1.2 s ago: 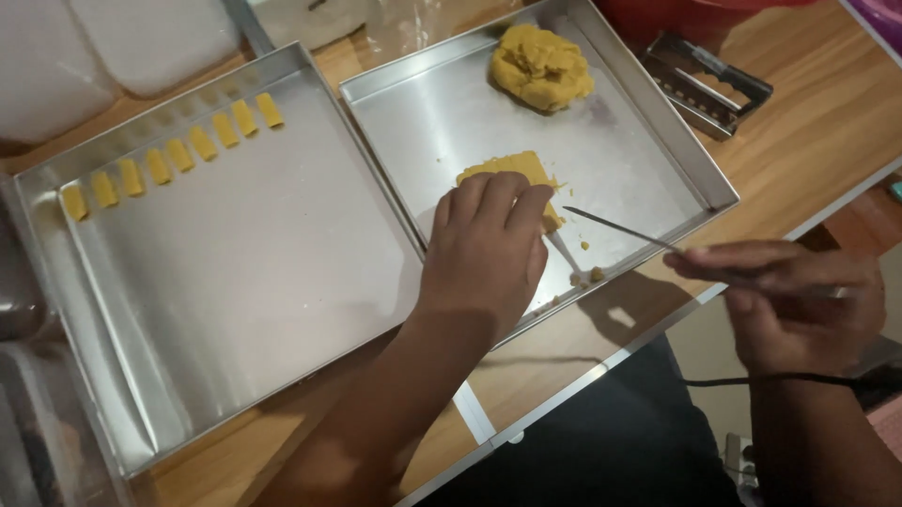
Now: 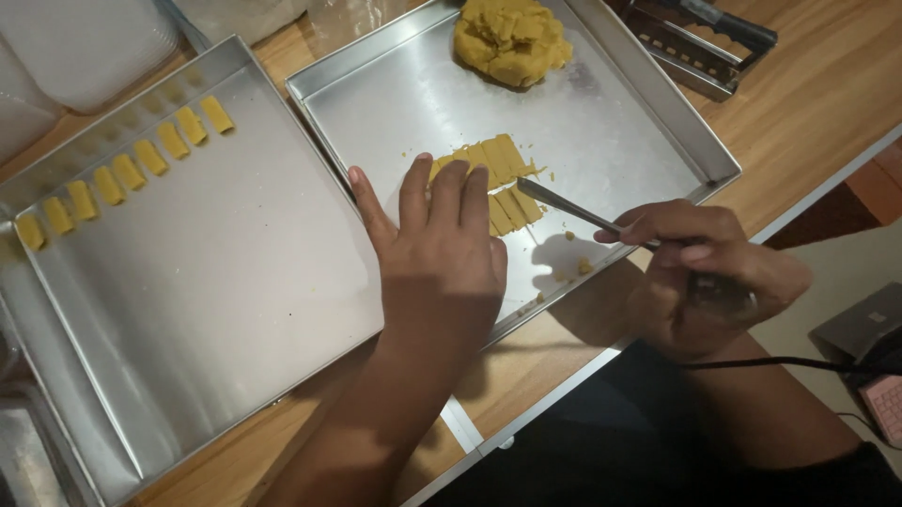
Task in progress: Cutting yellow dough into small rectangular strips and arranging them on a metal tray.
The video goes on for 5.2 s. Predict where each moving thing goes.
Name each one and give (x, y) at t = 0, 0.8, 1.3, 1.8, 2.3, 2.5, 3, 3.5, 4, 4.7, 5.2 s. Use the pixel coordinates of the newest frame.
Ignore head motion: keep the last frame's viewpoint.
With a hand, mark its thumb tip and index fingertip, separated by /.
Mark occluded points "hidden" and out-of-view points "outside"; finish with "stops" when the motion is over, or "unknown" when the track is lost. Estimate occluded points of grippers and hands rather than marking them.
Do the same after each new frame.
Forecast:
metal spoon: (637, 239) (598, 240) (604, 262) (646, 275) (583, 253) (576, 253) (582, 264) (626, 293) (706, 214) (742, 183) (719, 203)
left hand: (472, 232)/(477, 173) (473, 229)/(475, 177) (471, 228)/(473, 178) (455, 226)/(470, 154) (433, 230)/(430, 132) (435, 232)/(432, 130) (439, 230)/(431, 131) (433, 227)/(424, 129) (464, 184)/(487, 163) (479, 195)/(495, 182) (510, 57)/(507, 60)
right hand: (660, 262)/(702, 259) (620, 258)/(627, 260) (619, 315)/(624, 284) (708, 357)/(672, 293) (612, 294)/(625, 282) (603, 288)/(616, 282) (618, 302)/(604, 291) (710, 362)/(654, 316) (772, 216)/(804, 203) (802, 201)/(842, 184) (760, 211)/(797, 211)

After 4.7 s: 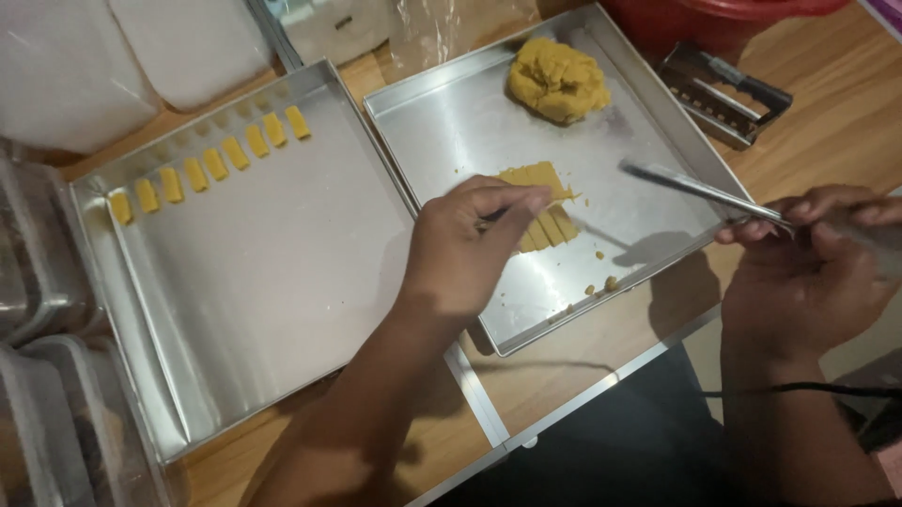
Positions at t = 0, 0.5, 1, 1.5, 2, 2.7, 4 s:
metal spoon: (764, 213) (744, 227) (741, 212) (740, 207) (710, 302) (673, 311) (671, 307)
left hand: (540, 198)/(550, 191) (572, 89)/(569, 91) (567, 56)/(552, 70) (597, 108)/(563, 119) (534, 205)/(557, 179) (526, 204)/(546, 219) (557, 234)/(562, 210)
right hand: (818, 231)/(854, 218) (781, 236)/(814, 239) (776, 217)/(798, 212) (734, 230)/(788, 217) (765, 362)/(746, 339) (705, 362)/(713, 332) (718, 369)/(719, 346)

